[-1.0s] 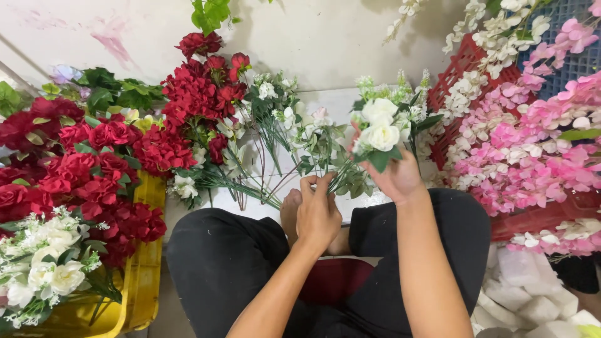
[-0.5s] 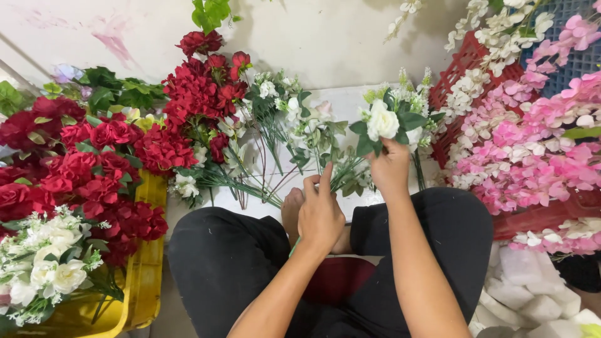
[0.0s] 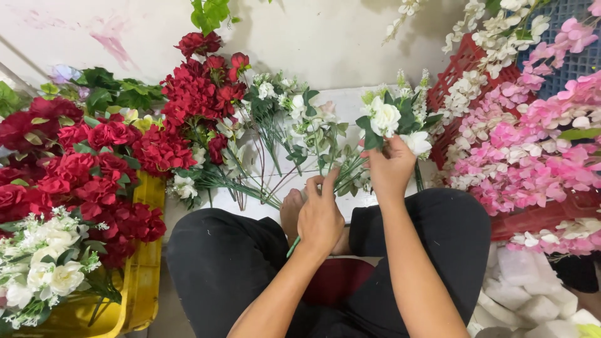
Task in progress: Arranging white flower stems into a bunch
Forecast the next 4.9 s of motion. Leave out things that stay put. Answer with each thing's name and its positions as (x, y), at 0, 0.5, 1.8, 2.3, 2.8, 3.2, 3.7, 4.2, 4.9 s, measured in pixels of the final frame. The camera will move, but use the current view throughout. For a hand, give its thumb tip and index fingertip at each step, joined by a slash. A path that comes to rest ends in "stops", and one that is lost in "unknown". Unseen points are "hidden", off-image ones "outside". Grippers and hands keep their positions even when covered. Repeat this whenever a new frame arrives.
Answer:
left hand: (330, 199)/(336, 168) (319, 200)/(329, 162) (335, 196)/(319, 163) (334, 198)/(321, 163) (335, 198)/(325, 164) (334, 199)/(324, 165) (333, 198)/(321, 165) (332, 197)/(319, 164) (329, 205)/(341, 177)
right hand: (368, 137)/(371, 136) (355, 162)/(349, 136) (369, 129)/(373, 133) (380, 132)/(376, 132) (366, 141)/(372, 135) (363, 143)/(359, 149) (360, 146)/(362, 123) (382, 144)/(375, 138) (363, 144)/(368, 130)

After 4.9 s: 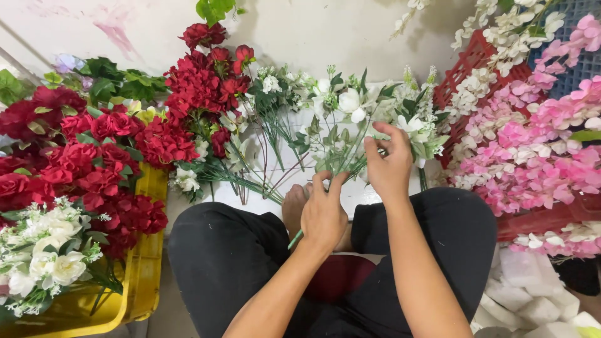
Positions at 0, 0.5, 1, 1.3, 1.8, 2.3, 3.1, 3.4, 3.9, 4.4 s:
white artificial rose bunch with green stems: (347, 136) (343, 127) (339, 123) (339, 119) (342, 125) (337, 126) (341, 126) (340, 126) (341, 125) (348, 128)
left hand: (333, 200)/(346, 172) (335, 190)/(332, 162) (323, 176)/(316, 158) (316, 174)/(310, 158) (327, 174)/(319, 155) (323, 175)/(320, 160) (324, 176)/(327, 174) (323, 176)/(325, 172) (324, 176)/(326, 173) (326, 178)/(329, 175)
right hand: (369, 140)/(375, 126) (368, 139)/(370, 131) (337, 170)/(342, 181) (334, 159)/(349, 155) (339, 161)/(351, 150) (342, 158)/(350, 160) (357, 140)/(358, 136) (365, 140)/(374, 137) (371, 127)/(369, 123) (381, 124)/(381, 127)

